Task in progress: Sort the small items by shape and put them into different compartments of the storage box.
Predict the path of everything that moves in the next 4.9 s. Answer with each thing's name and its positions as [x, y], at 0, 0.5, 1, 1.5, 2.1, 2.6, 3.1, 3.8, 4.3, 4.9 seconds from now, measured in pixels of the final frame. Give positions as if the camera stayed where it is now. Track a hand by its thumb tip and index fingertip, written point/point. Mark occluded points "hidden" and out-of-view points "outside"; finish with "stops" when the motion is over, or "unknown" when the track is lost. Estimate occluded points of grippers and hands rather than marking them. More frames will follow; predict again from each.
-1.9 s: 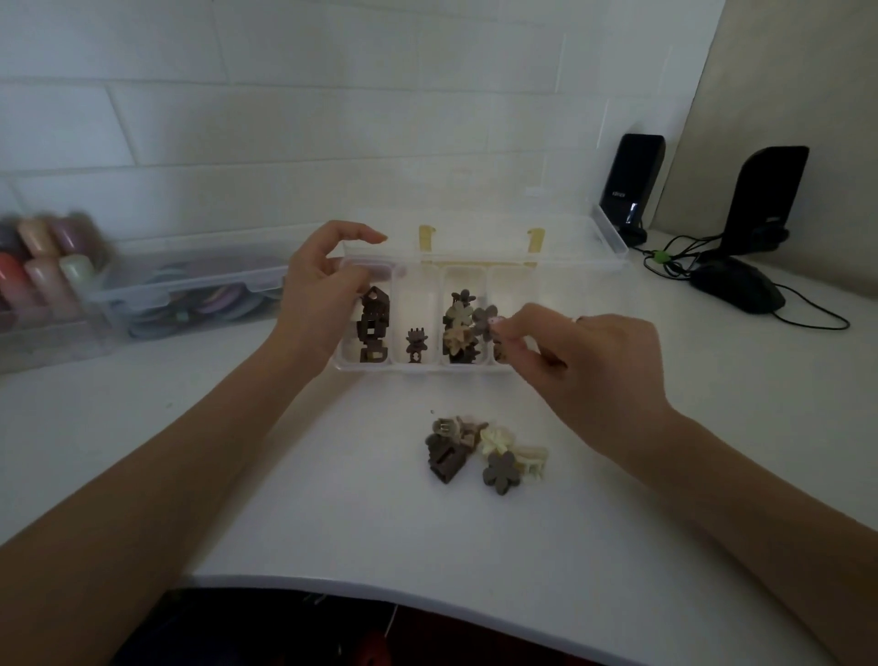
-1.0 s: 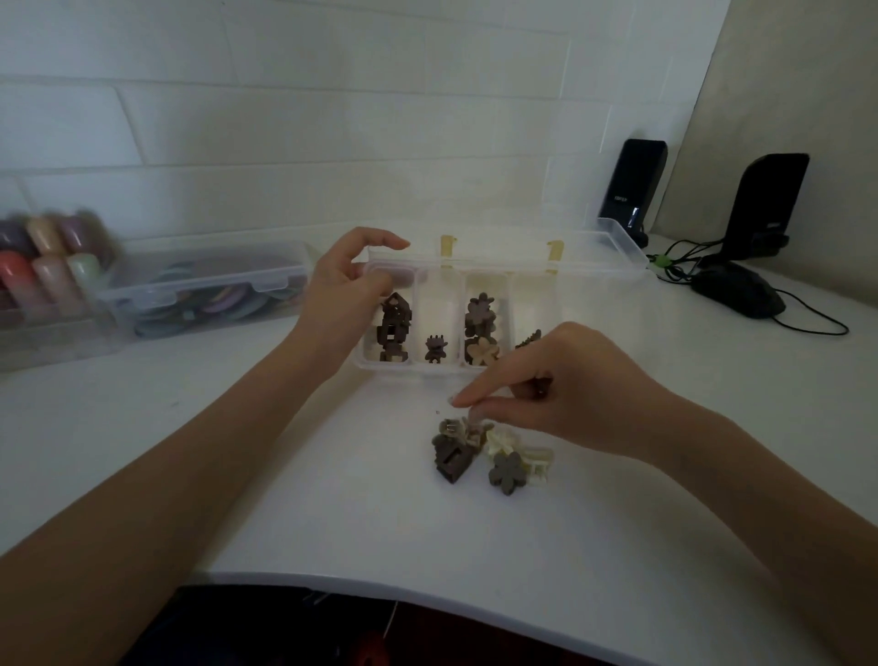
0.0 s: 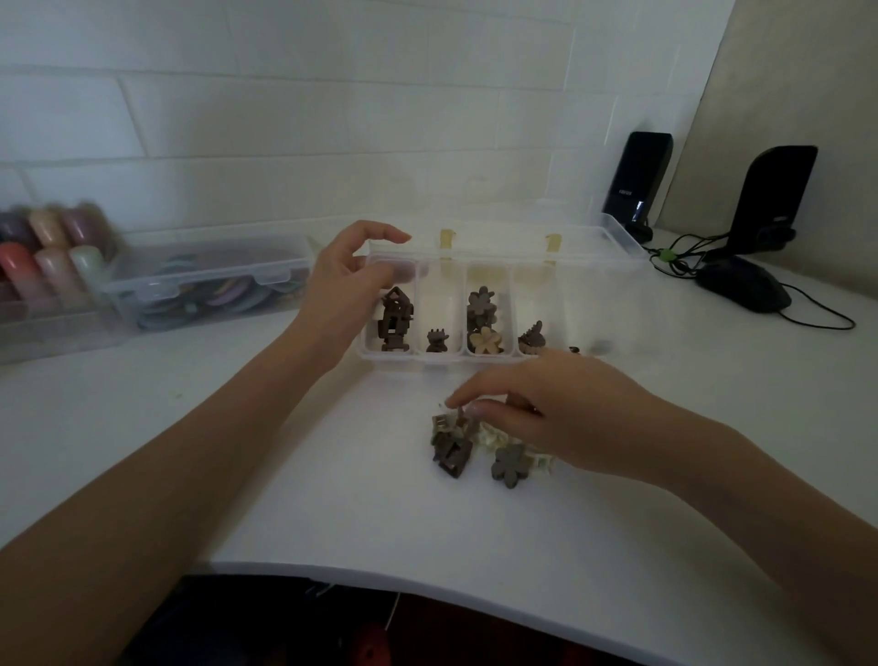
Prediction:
beige flower hair clip: [462, 423] [480, 346] [494, 292] [499, 301] stops
cream flower hair clip: [494, 437] [494, 437] [494, 437] [494, 437] [498, 442] [505, 315] [495, 281] [493, 298] stops
right hand: [462, 402]/[439, 401] [482, 345]/[496, 352] [491, 304]/[501, 314] [503, 328]/[486, 317] [498, 440]/[476, 415] [516, 318]/[516, 308] [503, 280]/[500, 245] [529, 318]/[482, 318] [463, 423]/[426, 417] [455, 427]/[451, 403]

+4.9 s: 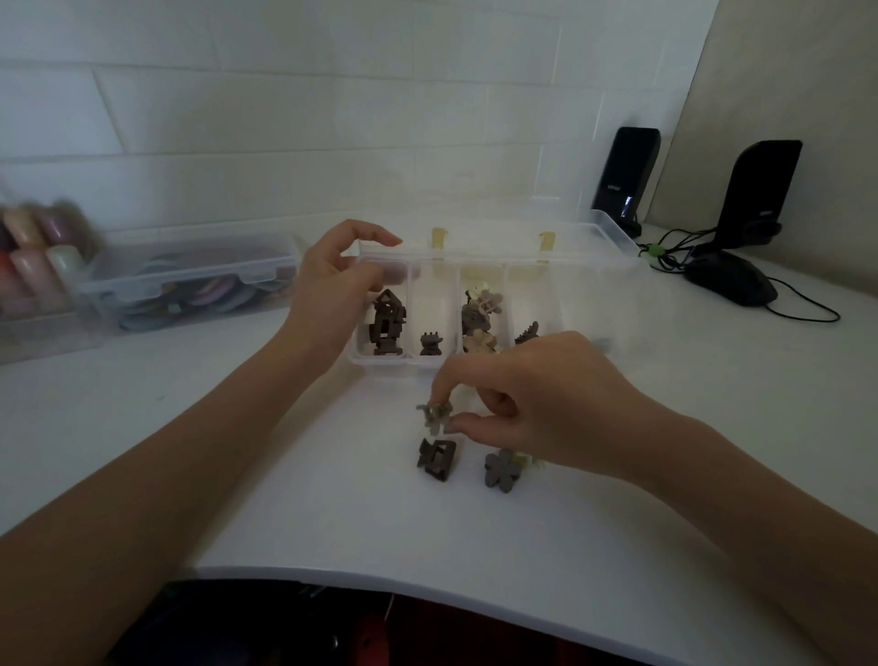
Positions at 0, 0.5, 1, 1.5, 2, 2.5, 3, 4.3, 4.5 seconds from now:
clear storage box with yellow handle: [483, 308] [483, 308] [483, 309] [484, 309] [485, 308] [474, 310] [458, 317] [478, 307] [480, 305]
khaki star-shaped hair clip: [436, 415] [508, 275] [476, 291] [468, 289] stops
dark brown square hair clip: [438, 459] [438, 459] [438, 459] [438, 459] [437, 458] [407, 311] [371, 311] [379, 319] [379, 319]
gray-brown flower hair clip: [502, 470] [502, 470] [502, 470] [502, 470] [502, 470] [502, 470] [502, 470] [490, 343] [483, 278]
left hand: [397, 274]/[401, 246] [407, 273]/[401, 247] [400, 278]/[402, 247] [402, 278]/[403, 250] [406, 272]/[401, 249] [383, 272]/[397, 249] [370, 276]/[393, 253] [366, 269]/[390, 250] [366, 269]/[389, 250]
right hand: [443, 425]/[439, 401] [515, 290]/[523, 280] [487, 286]/[473, 259] [445, 395]/[416, 376] [430, 442]/[398, 427] [415, 299]/[431, 300] [376, 287]/[360, 287] [492, 358]/[496, 335] [482, 283]/[493, 270]

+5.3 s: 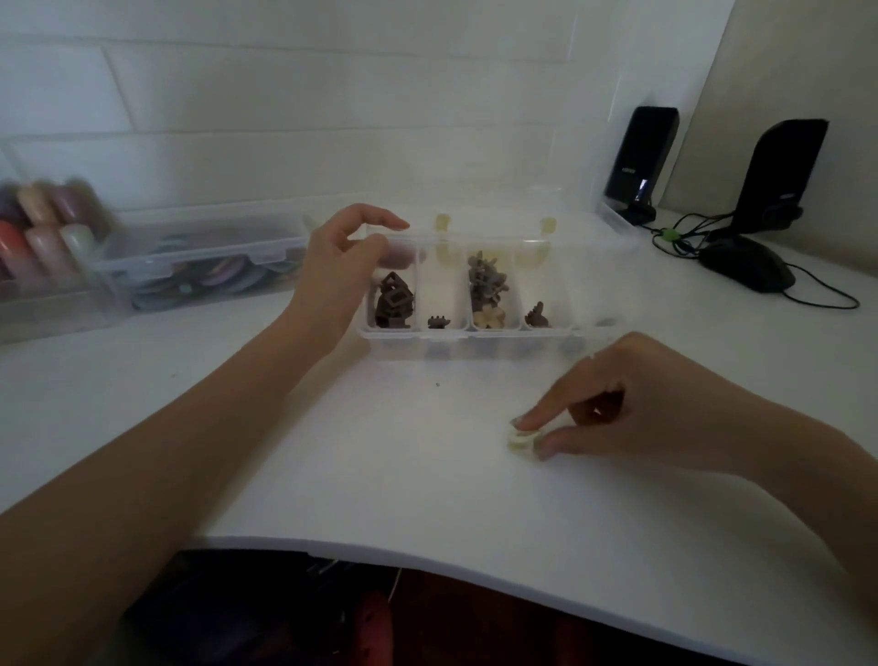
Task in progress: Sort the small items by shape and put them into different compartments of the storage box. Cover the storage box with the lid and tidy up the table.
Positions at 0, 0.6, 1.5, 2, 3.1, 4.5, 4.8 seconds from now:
clear storage box with yellow handle: [494, 286] [497, 285] [479, 287] [484, 293] [502, 299] [506, 351] [506, 354]
cream claw hair clip: [524, 439] [510, 435] [599, 298] [601, 331] hidden hidden hidden
left hand: [388, 252]/[405, 232] [400, 251]/[404, 214] [387, 253]/[389, 185] [390, 256]/[396, 187] [373, 216]/[399, 216] [431, 353]/[393, 290] [435, 358]/[392, 291]
right hand: [541, 459]/[510, 425] [521, 438]/[508, 425] [606, 290]/[609, 306] [606, 302]/[598, 313] [686, 241]/[625, 255] [585, 376]/[638, 309] [588, 370]/[645, 314]

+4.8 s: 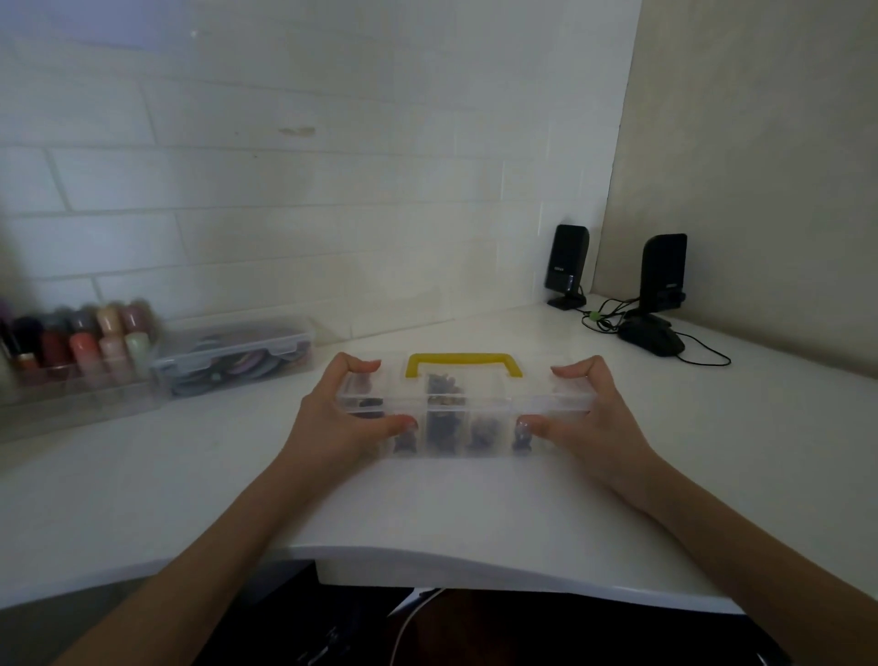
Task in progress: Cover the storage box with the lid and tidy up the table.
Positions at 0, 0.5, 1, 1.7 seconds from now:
clear storage box with yellow handle: [464, 408] [453, 392] [423, 342] [379, 320]
left hand: [414, 413]/[382, 368] [414, 403]/[405, 366] [405, 376]/[409, 326] [369, 342]/[369, 313]
right hand: [520, 415]/[555, 375] [496, 409]/[497, 343] [428, 354]/[445, 324] [415, 303]/[439, 285]

